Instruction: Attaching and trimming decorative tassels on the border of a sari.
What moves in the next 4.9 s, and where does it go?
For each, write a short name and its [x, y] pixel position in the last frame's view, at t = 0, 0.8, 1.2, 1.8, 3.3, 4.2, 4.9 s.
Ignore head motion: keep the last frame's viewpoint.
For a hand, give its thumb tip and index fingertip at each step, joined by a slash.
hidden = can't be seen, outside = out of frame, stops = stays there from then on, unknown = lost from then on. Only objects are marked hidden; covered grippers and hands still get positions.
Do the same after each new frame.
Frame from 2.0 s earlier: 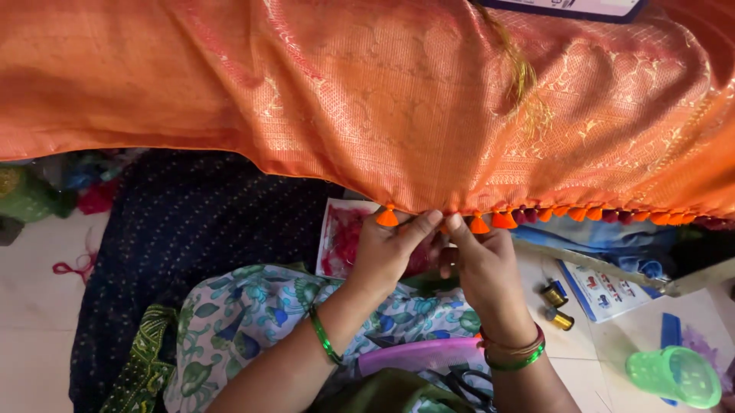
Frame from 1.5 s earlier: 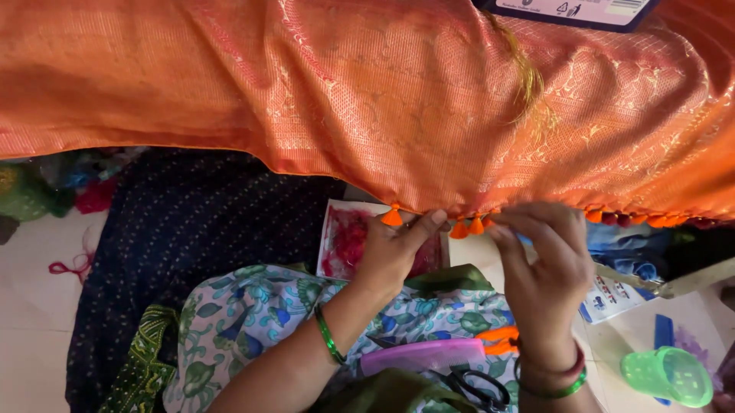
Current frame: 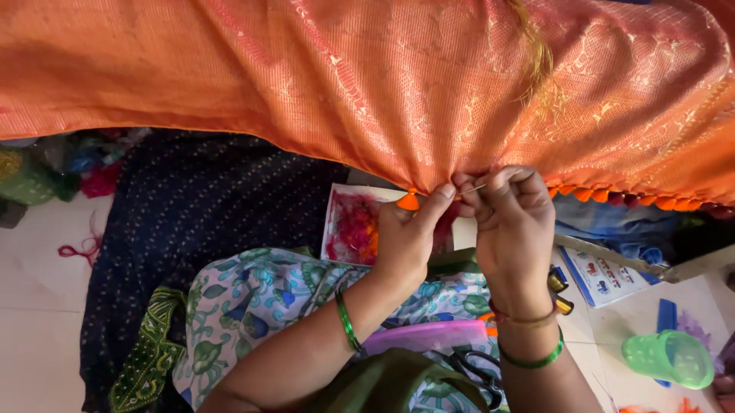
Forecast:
orange silk sari with tassels: [408, 92] [415, 96] [417, 90] [410, 92] [412, 86] [401, 84] [426, 97]
left hand: [448, 190]/[459, 190] [446, 185]/[459, 185] [448, 198]/[456, 196] [436, 199]/[449, 206] [437, 195]/[434, 199] [438, 188]/[445, 192] [447, 197]/[444, 193]
right hand: [500, 175]/[497, 176] [504, 171]/[510, 176] [518, 174]/[530, 170] [441, 250]/[449, 242] [452, 201]/[443, 189] [440, 207]/[434, 198] [453, 202]/[435, 205]

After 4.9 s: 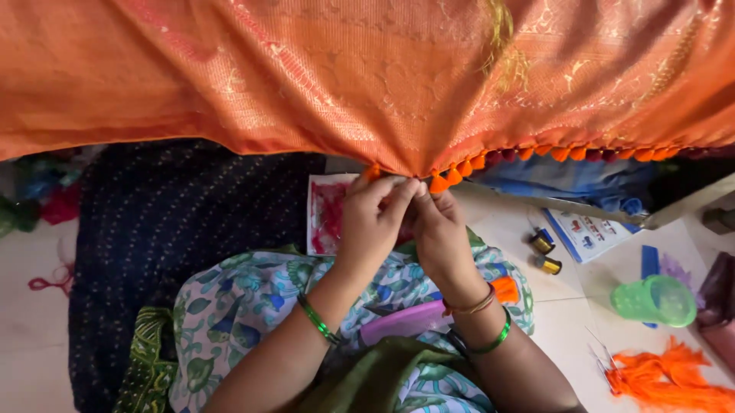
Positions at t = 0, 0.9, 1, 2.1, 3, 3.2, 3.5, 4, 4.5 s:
orange silk sari with tassels: [379, 80] [367, 77] [363, 77] [373, 76] [357, 78] stops
thin gold thread strand: hidden hidden hidden hidden hidden hidden hidden [500, 55] [425, 201]
left hand: [413, 183]/[410, 180] [413, 189]/[418, 186] stops
right hand: [421, 188]/[404, 192] [513, 69]/[510, 66] [530, 77]/[531, 85] [516, 13]/[515, 4] [485, 45]/[481, 38] [479, 36]/[478, 30] [492, 44]/[479, 39] [523, 76]/[505, 62] [443, 209]/[436, 205]

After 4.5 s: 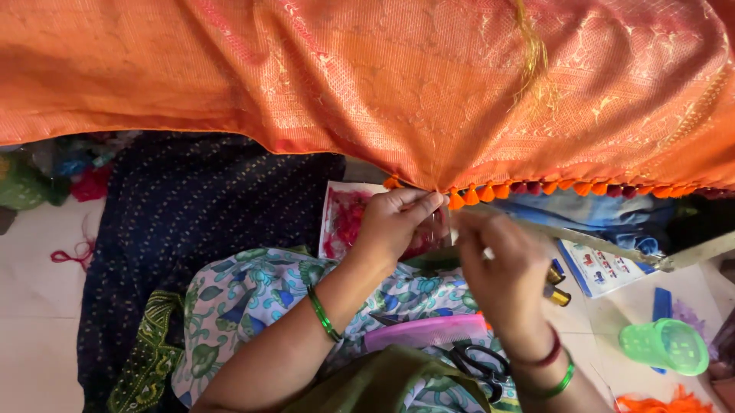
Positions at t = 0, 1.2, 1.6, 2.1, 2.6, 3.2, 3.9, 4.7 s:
orange silk sari with tassels: [396, 89] [396, 101] [395, 103] [385, 81] [462, 102] [419, 85] [451, 109] [471, 105]
thin gold thread strand: [450, 212] [430, 235] [438, 241] [428, 217] hidden hidden [430, 206] hidden
left hand: [436, 198]/[443, 201] [423, 196]/[434, 198] [424, 189]/[434, 193] [426, 190]/[437, 197] [449, 220]/[449, 222] [425, 194]/[424, 183] [417, 204]/[420, 203] [419, 200]/[416, 195]
right hand: [471, 221]/[464, 217] [434, 254]/[419, 210] [458, 268]/[467, 217] [431, 232]/[437, 208] [483, 204]/[479, 196] [433, 168]/[428, 161] [445, 208]/[442, 201] [418, 187]/[418, 173]

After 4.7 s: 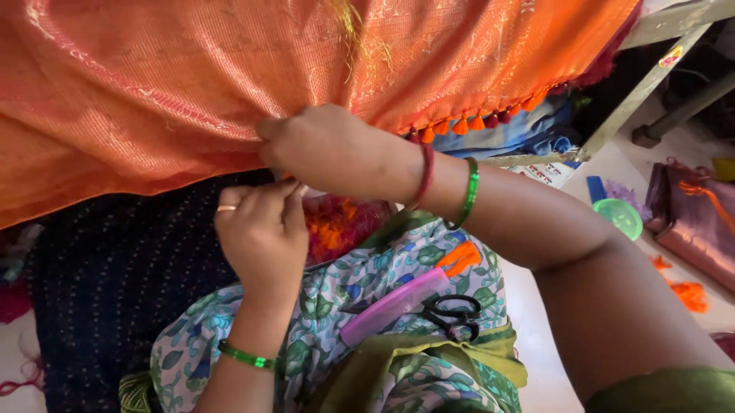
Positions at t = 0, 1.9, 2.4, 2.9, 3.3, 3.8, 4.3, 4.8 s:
orange silk sari with tassels: [310, 75] [370, 49] [360, 48] [309, 87] [314, 81] [303, 77] [278, 84] [305, 81]
maroon thread bundle: [609, 55] hidden hidden hidden [445, 274] [429, 274] stops
left hand: [301, 186]/[296, 182] [212, 149]/[200, 147] [235, 158]/[227, 155] [322, 179]/[322, 183] [308, 179]/[308, 183] [310, 174]/[315, 174] [317, 178]/[321, 174] [334, 186]/[327, 185]

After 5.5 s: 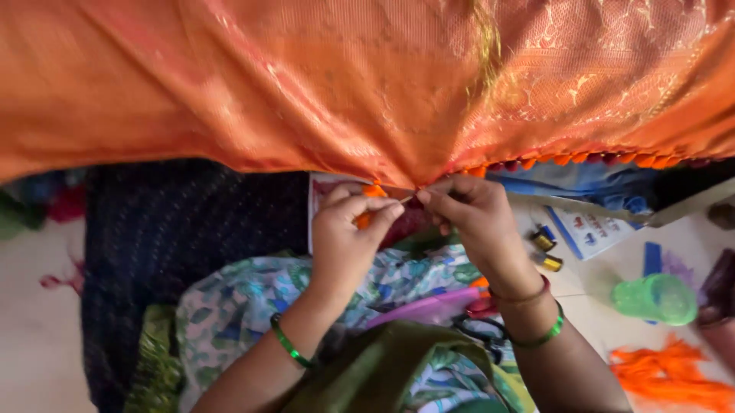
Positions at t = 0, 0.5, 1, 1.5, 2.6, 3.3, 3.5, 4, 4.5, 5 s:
orange silk sari with tassels: [373, 86] [361, 64] [348, 68] [354, 82] [382, 95] [370, 64] [372, 66] [376, 77] [367, 79] [364, 74]
thin gold thread strand: [407, 200] [414, 205] [421, 206] [399, 201] [415, 211] [423, 205] [424, 204] [414, 194] [416, 196] [377, 180]
left hand: [397, 209]/[390, 203] [422, 212]/[417, 213] [411, 209]/[414, 201] [402, 209]/[397, 210] [413, 225]/[410, 218] [404, 209]/[416, 188] [411, 205]/[410, 197] [395, 186]/[385, 189] [410, 195]/[411, 192] [386, 196]/[390, 196]
right hand: [426, 197]/[426, 203] [430, 198]/[426, 200] [440, 208]/[429, 197] [412, 208]/[413, 184] [431, 198]/[434, 192] [438, 213]/[438, 208] [436, 211]/[436, 206] [451, 213]/[431, 198] [433, 200]/[426, 191] [410, 199]/[397, 180]

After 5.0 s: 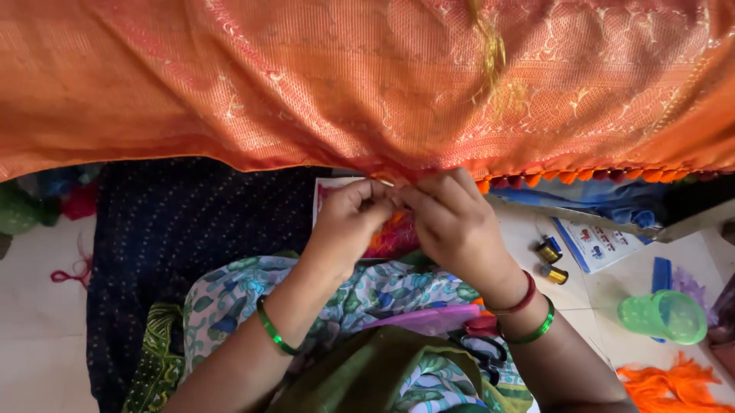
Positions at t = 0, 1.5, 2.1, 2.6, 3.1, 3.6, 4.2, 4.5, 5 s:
orange silk sari with tassels: [379, 83] [385, 113] [377, 94] stops
black-handled scissors: [475, 350] hidden [462, 364] [463, 361] [518, 373] [463, 268] [464, 255] [465, 255] [486, 246]
left hand: [396, 201]/[400, 201] [392, 205]/[390, 200] [394, 197]/[392, 197] [388, 184]/[385, 182] [380, 179]/[377, 176] [375, 186]/[374, 187] [371, 185]/[371, 183] [371, 185]/[373, 182] [371, 193]/[379, 176]
right hand: [419, 204]/[407, 185] [415, 214]/[412, 210] [487, 399]/[482, 374] [485, 394]/[482, 367] outside [487, 316]/[493, 313] [491, 306]/[499, 302] [489, 310]/[500, 305] [506, 298]/[533, 274]

